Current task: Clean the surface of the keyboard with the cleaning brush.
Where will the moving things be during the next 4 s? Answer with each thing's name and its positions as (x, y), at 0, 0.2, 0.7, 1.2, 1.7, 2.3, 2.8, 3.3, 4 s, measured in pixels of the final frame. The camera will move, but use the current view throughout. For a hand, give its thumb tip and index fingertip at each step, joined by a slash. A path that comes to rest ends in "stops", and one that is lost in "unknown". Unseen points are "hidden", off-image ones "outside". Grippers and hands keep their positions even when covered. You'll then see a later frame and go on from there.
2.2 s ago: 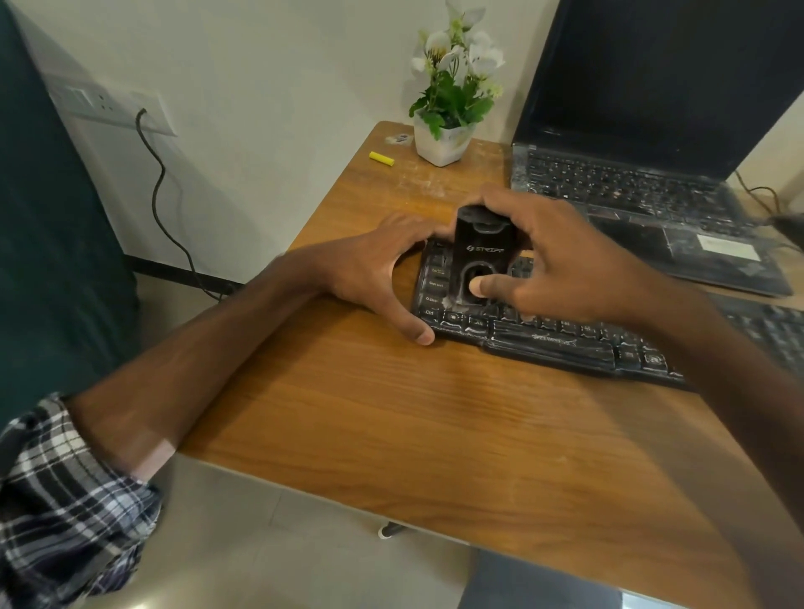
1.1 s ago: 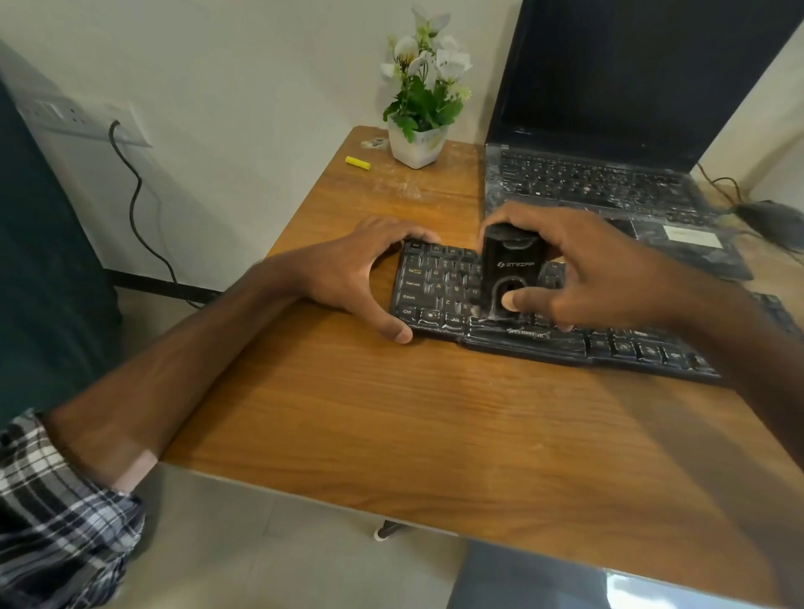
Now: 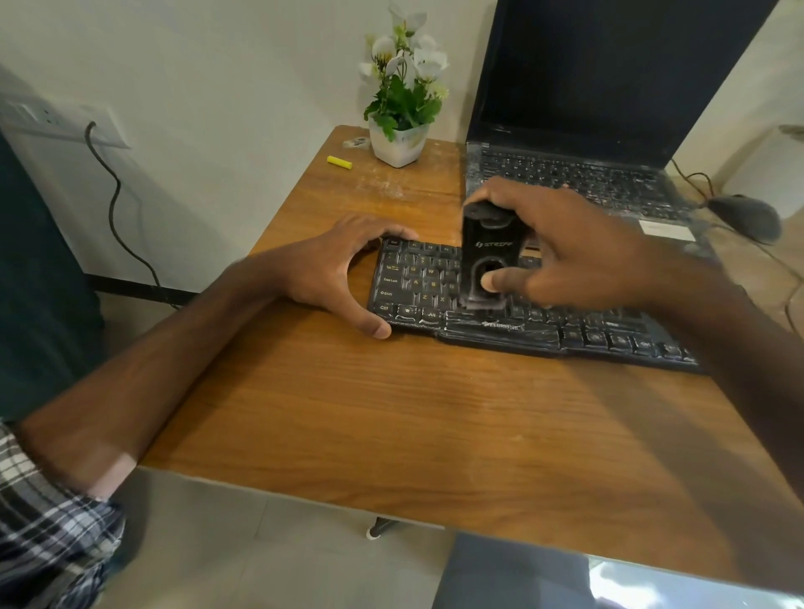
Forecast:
black cleaning brush: (490, 254) (512, 262) (530, 266) (528, 269) (556, 272) (573, 274) (574, 260) (666, 290) (652, 288)
left hand: (386, 331)/(419, 236) (385, 330)/(418, 237) (414, 332)/(430, 234) (519, 355)/(527, 256) (509, 351)/(512, 266) (512, 351)/(517, 249) (504, 349)/(514, 246) (512, 348)/(517, 245) (513, 350)/(517, 247)
right hand: (486, 285)/(468, 227) (504, 289)/(491, 235) (517, 291)/(505, 236) (518, 294)/(506, 243) (548, 300)/(527, 251) (562, 304)/(548, 249) (562, 291)/(550, 229) (662, 318)/(633, 265) (648, 316)/(631, 259)

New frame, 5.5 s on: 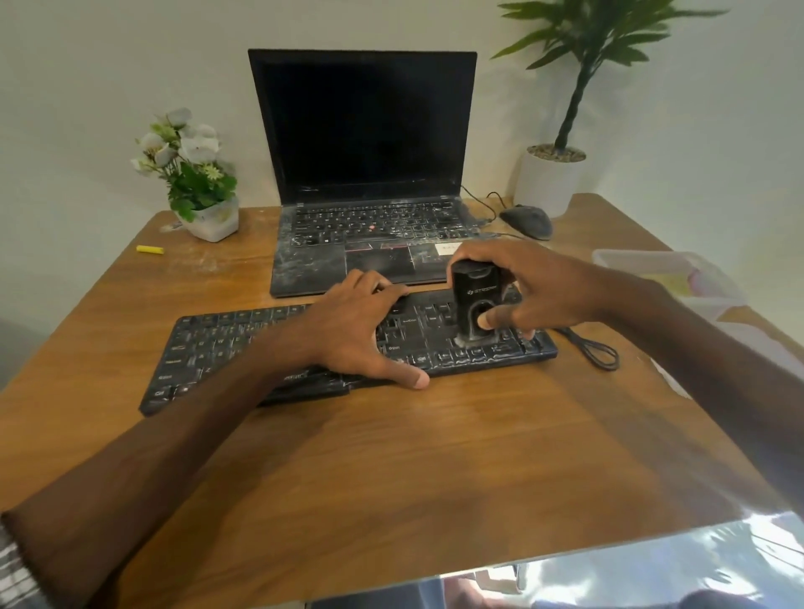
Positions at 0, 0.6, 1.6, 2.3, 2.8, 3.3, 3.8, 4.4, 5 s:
black cleaning brush: (479, 301) (525, 284) (505, 297) (556, 314) (547, 324) (537, 331) (526, 323) (513, 351) (523, 323)
right hand: (478, 321)/(451, 276) (527, 308)/(491, 266) (504, 320)/(487, 267) (554, 339)/(545, 291) (542, 355)/(534, 310) (531, 364)/(523, 315) (514, 355)/(514, 305) (509, 379)/(490, 332) (519, 351)/(506, 299)

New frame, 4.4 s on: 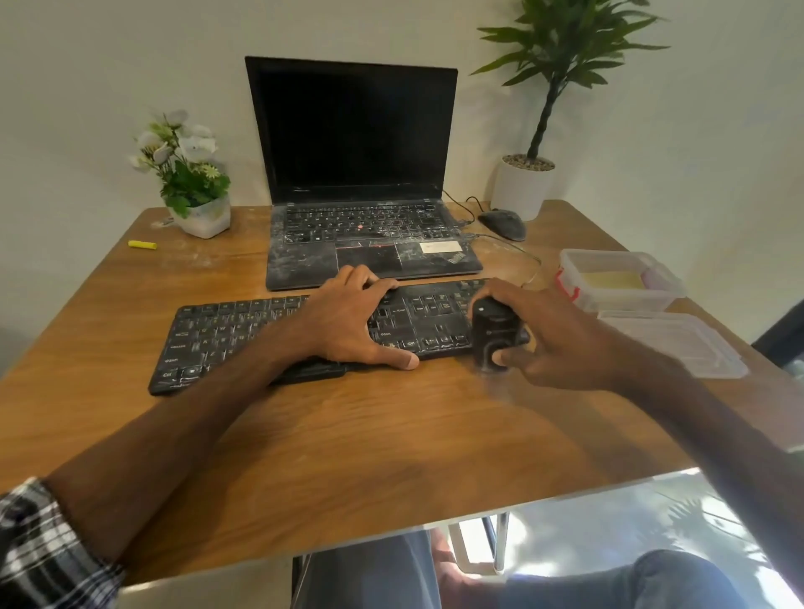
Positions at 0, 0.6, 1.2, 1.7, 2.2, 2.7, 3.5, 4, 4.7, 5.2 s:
black cleaning brush: (495, 334) (503, 309) (489, 304) (475, 337) (461, 322) (474, 324) (436, 326) (448, 313) (434, 307) (396, 326)
left hand: (416, 365)/(397, 279) (415, 364)/(397, 279) (414, 366)/(395, 278) (412, 364)/(396, 279) (412, 364)/(396, 279) (413, 364)/(395, 278) (413, 366)/(397, 280) (411, 367)/(395, 280) (302, 389)/(308, 286) (293, 387)/(291, 292)
right hand: (491, 359)/(474, 317) (500, 334)/(489, 288) (475, 328)/(478, 277) (472, 361)/(460, 315) (458, 348)/(445, 302) (470, 354)/(460, 307) (424, 345)/(436, 297) (437, 337)/(440, 284) (421, 324)/(444, 277) (385, 351)/(403, 303)

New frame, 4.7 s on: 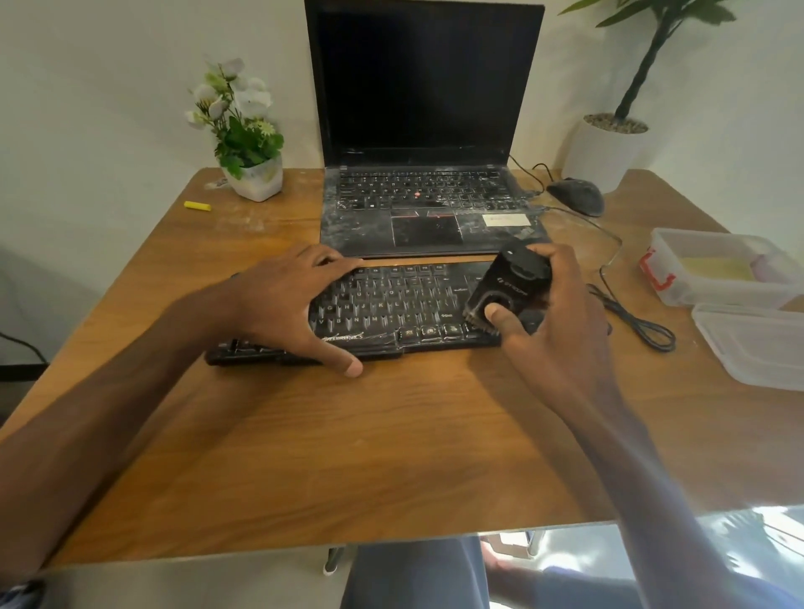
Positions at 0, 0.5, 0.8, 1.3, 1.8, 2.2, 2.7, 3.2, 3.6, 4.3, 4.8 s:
black cleaning brush: (506, 289) (464, 308) (507, 297) (466, 296) (493, 309) (455, 304) (431, 302) (427, 310) (400, 317) (407, 341) (413, 300)
left hand: (357, 368)/(364, 257) (348, 365)/(346, 262) (346, 364)/(344, 261) (344, 367)/(342, 262) (345, 364)/(344, 261) (345, 365)/(344, 261) (344, 364)/(342, 261) (343, 364)/(342, 261) (344, 365)/(341, 261) (342, 366)/(341, 261) (268, 376)/(292, 265)
right hand: (489, 308)/(521, 255) (448, 335)/(474, 283) (484, 316)/(523, 277) (444, 323)/(475, 273) (473, 340)/(501, 289) (437, 331)/(467, 285) (418, 329)/(441, 277) (410, 339)/(432, 289) (388, 348)/(400, 293) (397, 373)/(403, 312) (396, 321)/(423, 272)

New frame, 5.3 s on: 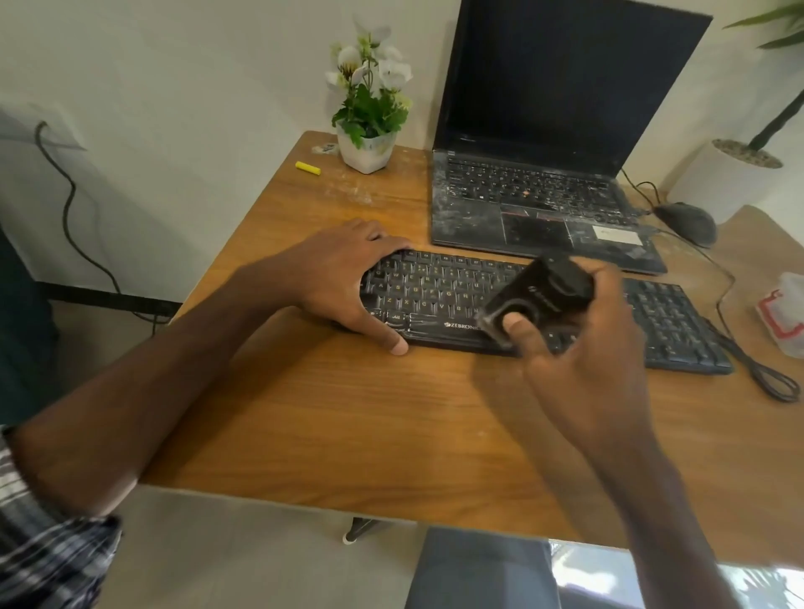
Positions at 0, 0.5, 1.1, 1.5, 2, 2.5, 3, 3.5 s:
black cleaning brush: (535, 301) (473, 299) (451, 277) (436, 310) (423, 290) (414, 264) (427, 272) (424, 269)
left hand: (402, 348)/(414, 245) (403, 348)/(412, 244) (400, 348)/(410, 246) (401, 344)/(411, 246) (349, 337)/(384, 240) (340, 339)/(379, 239) stops
right hand: (506, 326)/(548, 280) (451, 324)/(484, 274) (434, 301)/(461, 243) (424, 341)/(435, 271) (409, 315)/(427, 253) (397, 292)/(417, 231) (409, 303)/(424, 242) (409, 298)/(419, 236)

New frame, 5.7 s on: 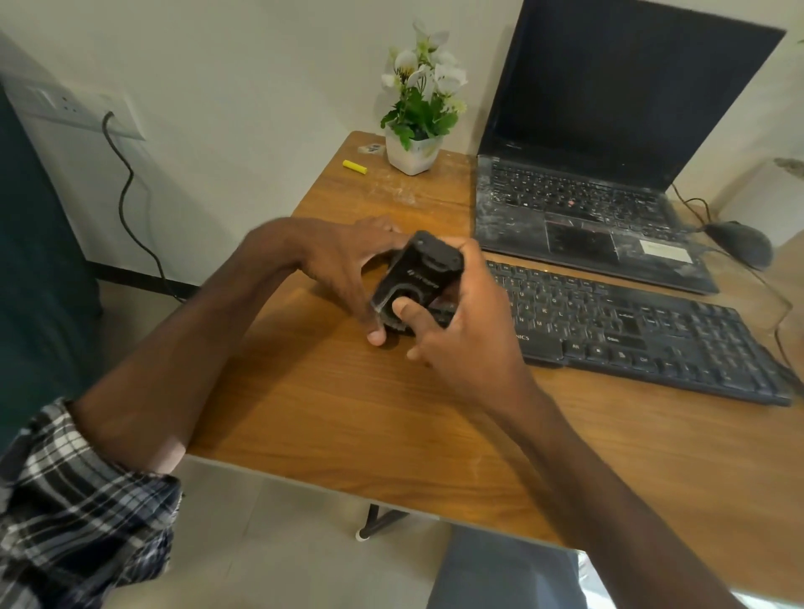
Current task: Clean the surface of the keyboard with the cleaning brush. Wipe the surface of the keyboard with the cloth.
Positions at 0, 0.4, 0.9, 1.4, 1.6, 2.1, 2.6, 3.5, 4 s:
black cleaning brush: (416, 281) (421, 278) (413, 270) (564, 281) (635, 301) (647, 331) outside outside outside
right hand: (396, 302)/(423, 249) (407, 305)/(425, 246) (398, 295)/(415, 230) (543, 301)/(585, 224) (608, 313)/(671, 249) (624, 339)/(631, 339) outside outside outside

